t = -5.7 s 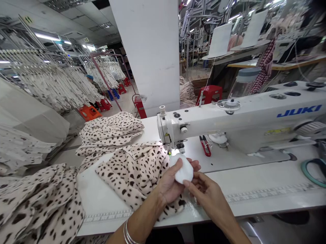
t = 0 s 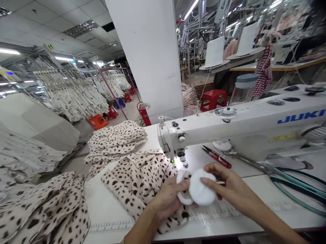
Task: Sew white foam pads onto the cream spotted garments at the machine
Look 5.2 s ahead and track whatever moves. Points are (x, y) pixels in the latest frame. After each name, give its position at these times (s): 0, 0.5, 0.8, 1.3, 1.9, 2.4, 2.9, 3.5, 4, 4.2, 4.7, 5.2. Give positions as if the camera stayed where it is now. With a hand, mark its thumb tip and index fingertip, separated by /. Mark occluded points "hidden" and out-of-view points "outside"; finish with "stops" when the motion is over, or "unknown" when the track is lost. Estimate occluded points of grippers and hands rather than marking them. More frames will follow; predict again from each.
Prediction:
white foam pad: (183, 188) (165, 178) (165, 179) (166, 176) (169, 176) (171, 176) (172, 174) (175, 173) (174, 175) (175, 174) (174, 174) (173, 172)
white foam pad: (202, 188) (221, 171) stops
cream spotted garment: (143, 183) (145, 187) (148, 186) (150, 185) (148, 184) (148, 182) (147, 180) stops
red thread snips: (218, 157) (218, 157) (218, 157) (218, 157) (218, 157) (218, 157) (218, 157) (218, 157) (213, 152) (215, 150) (201, 160) (186, 205)
left hand: (191, 180)/(193, 178) (170, 177)/(168, 174) (166, 183)/(169, 174) (164, 173)/(165, 171) (166, 174)/(169, 168) (167, 173)/(169, 167) (169, 174)/(177, 172) (174, 179)/(178, 176) (174, 180)/(177, 176) (175, 182)/(177, 176) (175, 182)/(177, 175) (173, 175)/(177, 170)
right hand: (202, 176)/(202, 175) (186, 187)/(182, 186) (182, 181)/(180, 175) (181, 190)/(176, 185) (180, 191)/(176, 188) (181, 189)/(178, 188) (180, 187)/(175, 186) (183, 179)/(178, 181) (217, 153)/(217, 155) (219, 150)/(218, 154) (209, 156)/(200, 156) (191, 191)/(179, 185)

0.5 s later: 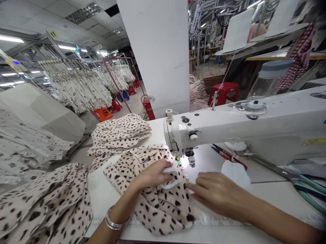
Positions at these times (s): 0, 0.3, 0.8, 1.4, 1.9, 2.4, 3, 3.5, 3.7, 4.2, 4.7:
white foam pad: (171, 178) (170, 179) (172, 176) (175, 176) (176, 176) (178, 175) (181, 173) (181, 175) (181, 174) (181, 175) (180, 172)
cream spotted garment: (149, 186) (152, 185) (154, 184) (152, 182) (152, 181) (151, 179) stops
red thread snips: (230, 157) (230, 157) (230, 157) (230, 157) (230, 157) (230, 157) (230, 157) (226, 152) (228, 151) (212, 161) (193, 209)
left hand: (176, 177)/(174, 173) (171, 183)/(175, 174) (169, 172)/(170, 170) (171, 173)/(175, 167) (173, 172)/(175, 166) (175, 174)/(184, 173) (180, 180)/(185, 176) (181, 181)/(184, 176) (181, 183)/(184, 176) (181, 183)/(183, 176) (179, 175)/(184, 170)
right hand: (194, 191)/(189, 189) (189, 183)/(187, 176) (188, 193)/(183, 186) (187, 194)/(183, 189) (189, 192)/(185, 190) (187, 189)/(181, 187) (191, 181)/(186, 183) (230, 153)/(230, 156) (233, 150)/(232, 155) (222, 157)/(210, 156) (199, 194)/(186, 187)

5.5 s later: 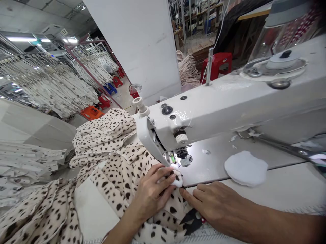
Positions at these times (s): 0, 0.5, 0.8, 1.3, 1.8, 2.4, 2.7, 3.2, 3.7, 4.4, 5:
white foam pad: (176, 180) (176, 178) (176, 179) (172, 176) (171, 174) (171, 169) (171, 168) (168, 165) (164, 162) (160, 159) (159, 160)
cream spotted garment: (137, 191) (137, 191) (137, 191) (137, 189) (137, 191) (139, 187) (139, 187) (136, 187) (135, 184) (131, 185) (131, 182)
red thread snips: (195, 221) (195, 221) (195, 221) (182, 171) (177, 171) (178, 166) (178, 166) (180, 166) (179, 166) stops
left hand: (172, 185)/(176, 177) (172, 181)/(176, 178) (172, 182)/(177, 179) (172, 184)/(175, 181) (170, 182)/(175, 178) (171, 175)/(174, 172) (171, 175)/(173, 172) (171, 174)/(174, 173) (170, 174)/(175, 171) (172, 176)/(175, 168) (174, 178)/(175, 173)
right hand: (203, 200)/(181, 192) (199, 200)/(182, 192) (201, 201)/(183, 195) (191, 174)/(187, 168) (187, 172)/(184, 166) (184, 167)/(189, 165) (184, 167)/(188, 164) (187, 166)/(199, 173) (183, 164)/(199, 171) (188, 166)/(197, 172) (185, 167)/(189, 166)

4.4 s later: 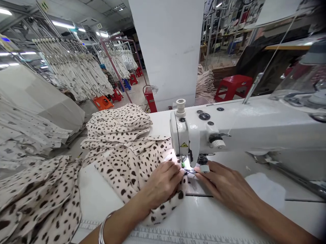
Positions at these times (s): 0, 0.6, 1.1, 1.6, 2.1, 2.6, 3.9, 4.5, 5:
white foam pad: (174, 159) (172, 161) (171, 156) (172, 156) (171, 156) (172, 157) (158, 177) (137, 165) (148, 155)
cream spotted garment: (142, 176) (141, 174) (138, 171) (141, 171) (139, 171) (138, 171) (125, 186) (132, 185) (129, 215)
red thread snips: (192, 172) (192, 172) (197, 168) (202, 169) (201, 168) (202, 169) (222, 166) stops
left hand: (183, 178)/(187, 172) (184, 181)/(185, 176) (177, 173)/(181, 176) (175, 178)/(181, 179) (174, 178)/(181, 179) (172, 180)/(178, 183) (146, 178)/(150, 177) (129, 162)/(135, 162) (144, 154)/(149, 148)
right hand: (202, 173)/(207, 182) (199, 173)/(199, 174) (204, 169)/(208, 172) (206, 172)/(209, 172) (207, 171)/(205, 168) (208, 171)/(207, 170) (169, 190)/(161, 185) (178, 200)/(167, 197) (174, 220)/(150, 201)

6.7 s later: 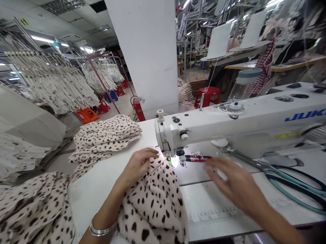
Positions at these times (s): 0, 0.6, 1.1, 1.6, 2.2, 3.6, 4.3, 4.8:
white foam pad: (223, 173) (223, 173) (215, 178) (166, 168) (165, 174) (159, 167) (161, 174) (164, 181)
cream spotted garment: (153, 202) (150, 199) (148, 199) (148, 195) (151, 190) (152, 190) (150, 197) (149, 195)
left hand: (148, 160)/(160, 161) (148, 170)/(160, 173) (166, 176)/(172, 174) (166, 170)/(166, 170) (160, 178)/(159, 174) (158, 170)/(160, 168) (161, 174)/(161, 172) (163, 182)/(163, 180)
right hand: (208, 172)/(203, 168) (219, 146)/(214, 145) (215, 175)/(214, 173) (174, 170)/(174, 172) (174, 203)/(173, 184) (182, 203)/(184, 212) (181, 182)/(175, 183) (180, 211)/(174, 208)

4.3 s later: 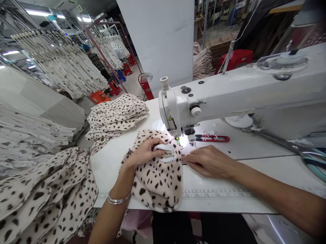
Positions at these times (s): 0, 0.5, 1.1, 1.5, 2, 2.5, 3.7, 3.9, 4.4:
white foam pad: (166, 152) (168, 162) (174, 165) (174, 163) (177, 163) (176, 163) (172, 162) (172, 163) (169, 161)
left hand: (167, 152)/(167, 151) (168, 160)/(169, 157) (171, 160)/(173, 159) (172, 159)/(173, 154) (174, 159)/(178, 158) (175, 160)/(177, 160) (168, 154)/(174, 155) (169, 154)/(175, 156) (166, 152)/(170, 153)
right hand: (187, 160)/(182, 161) (185, 186)/(179, 183) (190, 187)/(190, 193) (194, 187)/(192, 193) (189, 172)/(177, 170) (184, 179)/(181, 185) (191, 184)/(187, 187) (192, 184)/(183, 181) (187, 174)/(181, 162)

